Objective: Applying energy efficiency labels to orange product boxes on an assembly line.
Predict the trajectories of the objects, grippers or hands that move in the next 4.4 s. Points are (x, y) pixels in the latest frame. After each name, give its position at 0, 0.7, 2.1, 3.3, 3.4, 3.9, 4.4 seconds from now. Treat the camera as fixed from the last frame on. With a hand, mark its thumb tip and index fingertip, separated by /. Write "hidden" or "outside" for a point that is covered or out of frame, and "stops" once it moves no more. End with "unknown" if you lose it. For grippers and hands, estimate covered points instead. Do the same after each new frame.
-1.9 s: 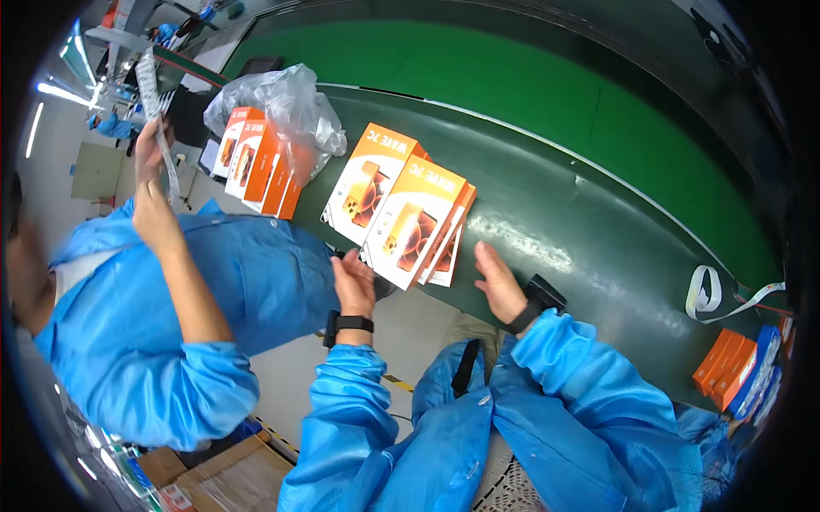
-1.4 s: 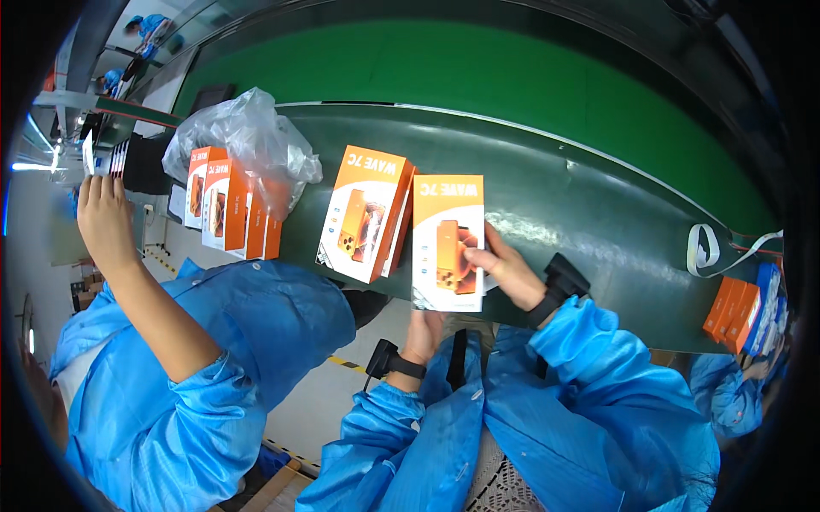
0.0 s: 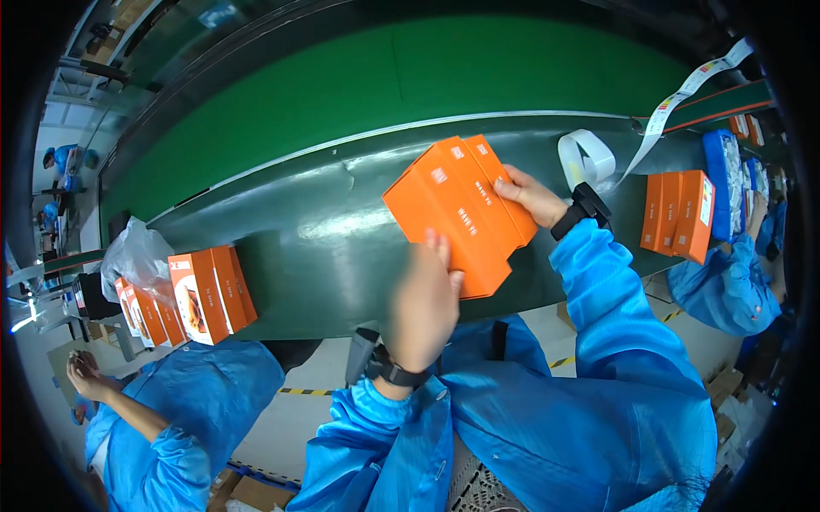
orange product box: (429, 215) (484, 240) (460, 256) (463, 253) (492, 247) stops
orange product box: (474, 202) (411, 243) (447, 210) (480, 245) stops
long strip of energy labels: (656, 124) (656, 124) (656, 124) (656, 124) (656, 124) (640, 127) (655, 147)
energy efficiency label: hidden hidden hidden hidden hidden (633, 208) (670, 242)
energy efficiency label: hidden hidden hidden hidden hidden (644, 147) (682, 162)
energy efficiency label: hidden hidden hidden hidden hidden (667, 50) (701, 72)
left hand: (452, 272)/(440, 238) (505, 268)/(502, 241) (400, 277)/(434, 242) (355, 229)/(387, 230) (343, 221)/(364, 218) (672, 186)/(639, 127) (678, 194)/(674, 184)
right hand: (492, 182)/(482, 172) (558, 173)/(533, 182) (474, 193)/(454, 216) (549, 216)/(543, 203) (611, 183)/(630, 169) (637, 206)/(661, 158) (670, 239)/(688, 221)

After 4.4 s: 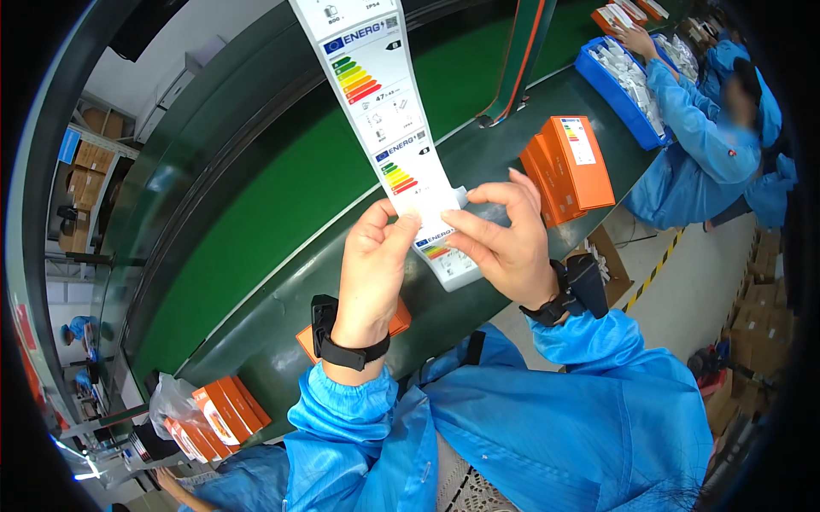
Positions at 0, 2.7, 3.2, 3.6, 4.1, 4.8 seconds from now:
long strip of energy labels: (410, 173) (485, 168) stops
energy efficiency label: (445, 253) (411, 196) (431, 315) (580, 358) (427, 387) (301, 334)
left hand: (414, 212)/(423, 199) outside (208, 440)/(223, 464) (134, 370)/(144, 399) (255, 381)/(266, 404) (282, 345)/(283, 332)
right hand: (457, 245)/(451, 222) (435, 160)/(407, 139) (454, 289)/(447, 280) (610, 346)/(613, 340) (435, 367)/(425, 361) (341, 335)/(330, 257)

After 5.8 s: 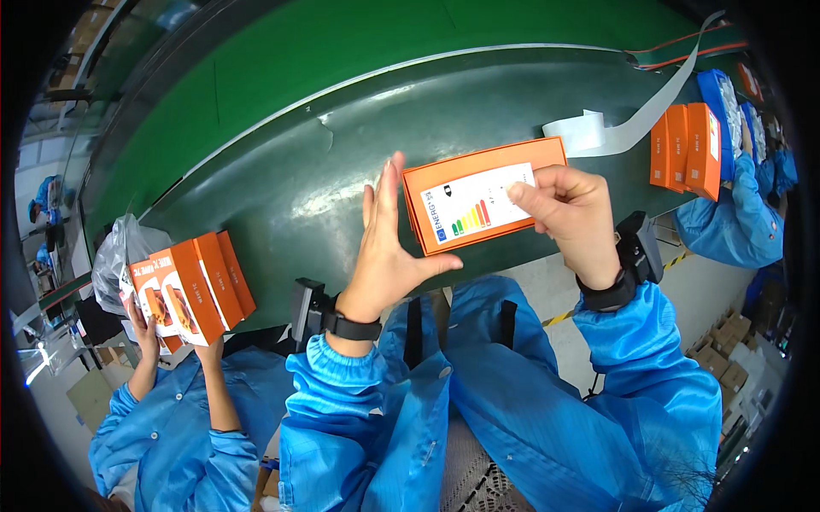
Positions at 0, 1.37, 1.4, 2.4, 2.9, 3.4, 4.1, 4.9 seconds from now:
orange product box: (487, 189) hidden hidden (481, 192) (492, 187) (469, 190) (718, 143) (722, 153)
orange product box: hidden hidden hidden hidden hidden hidden (457, 191) (757, 211)
long strip of energy labels: (660, 102) (660, 102) (660, 102) (660, 102) (660, 102) (660, 102) (660, 102) outside
energy efficiency label: (478, 204) (461, 207) (461, 207) (455, 207) (459, 198) (453, 197) (728, 137) (735, 137)
energy efficiency label: hidden hidden hidden hidden hidden hidden outside (638, 59)
right hand: (513, 191)/(516, 189) (495, 201)/(497, 195) (495, 201)/(497, 195) (488, 203)/(497, 198) (426, 278)/(433, 192) (522, 212)/(508, 130) (707, 164)/(739, 178) unknown

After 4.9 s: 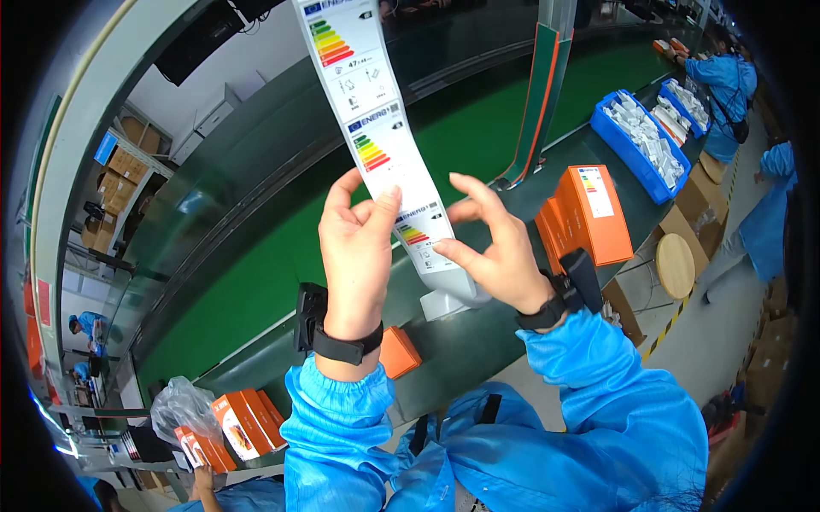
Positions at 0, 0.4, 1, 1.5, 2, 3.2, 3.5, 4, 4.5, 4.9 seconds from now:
orange product box: (397, 352) (397, 352) (397, 352) (397, 352) (336, 372) hidden hidden (341, 371) (347, 370) (353, 368)
long strip of energy labels: (395, 179) (416, 181) (398, 266) stops
energy efficiency label: (424, 238) (440, 220) (425, 353) (378, 372) (384, 373) (380, 374) stops
energy efficiency label: (384, 154) (404, 157) hidden hidden hidden hidden hidden hidden hidden hidden
left hand: (398, 189)/(367, 168) (415, 190)/(417, 177) (406, 360)/(393, 351) (344, 385)/(345, 380) (375, 406)/(316, 366) unknown
right hand: (442, 247)/(451, 180) (472, 239)/(462, 235) (411, 349)/(367, 307) (371, 372)/(376, 362) (372, 368)/(384, 373) (369, 370)/(375, 368) (370, 370)/(375, 368) (370, 370)/(374, 367) (368, 369)/(376, 363) (382, 362)/(392, 340)

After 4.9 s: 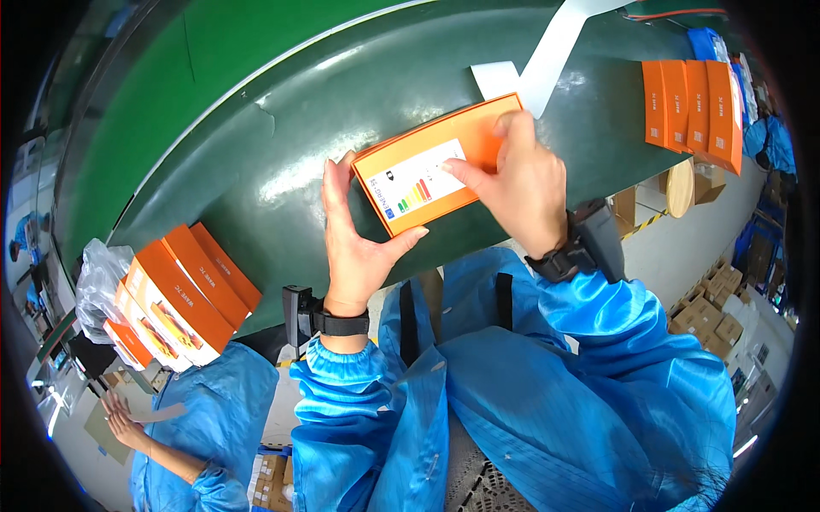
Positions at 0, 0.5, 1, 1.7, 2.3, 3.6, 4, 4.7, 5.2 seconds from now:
orange product box: (438, 164) (441, 160) (442, 160) (765, 139) (743, 119) stops
orange product box: hidden hidden hidden (388, 159) (449, 152) (449, 152) (449, 152) (449, 152) (436, 160)
long strip of energy labels: (559, 38) (559, 38) (559, 38) (559, 38) (559, 38) hidden (503, 54) stops
energy efficiency label: (419, 180) (416, 179) (416, 170) (764, 123) (760, 107) (760, 107) (760, 107) hidden hidden
energy efficiency label: hidden hidden hidden hidden hidden hidden (746, 243) (448, 153) (418, 173)
left hand: (422, 233)/(326, 160) (421, 234)/(326, 157) (351, 167)/(316, 145) (316, 155)/(297, 146) outside unknown
right hand: (465, 160)/(493, 122) (469, 220)/(488, 131) (491, 188)/(498, 99) (750, 165)/(781, 199) unknown

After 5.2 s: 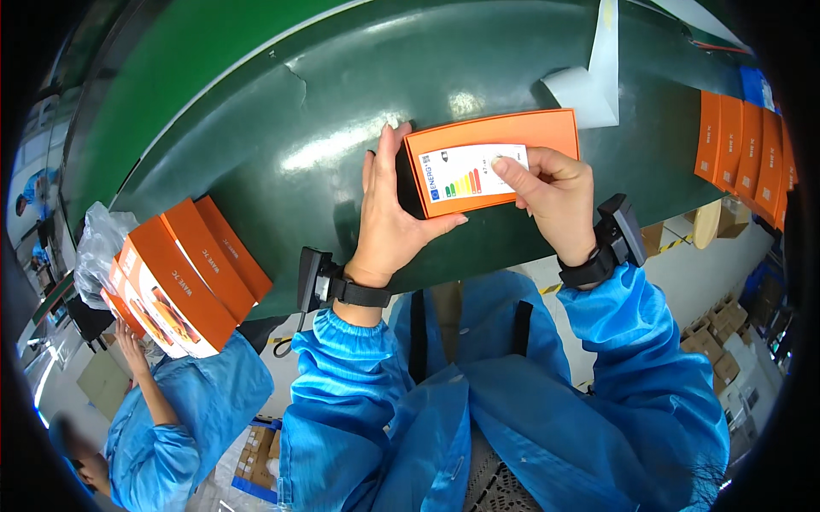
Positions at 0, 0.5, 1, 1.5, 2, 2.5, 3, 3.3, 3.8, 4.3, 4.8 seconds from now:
energy efficiency label: (474, 173) (469, 176) (469, 175) (468, 174) (467, 171) (467, 171) (466, 189) (460, 202) (509, 173) (506, 174) (483, 175)
right hand: (498, 165)/(504, 171) (495, 170)/(499, 167) (495, 168)/(498, 164) (495, 168)/(498, 164) (494, 165)/(498, 160) (496, 165)/(501, 159) (502, 205)/(508, 190) (508, 215)/(515, 201) (541, 169)/(542, 165) (535, 176)/(534, 170) (512, 172)/(514, 165)

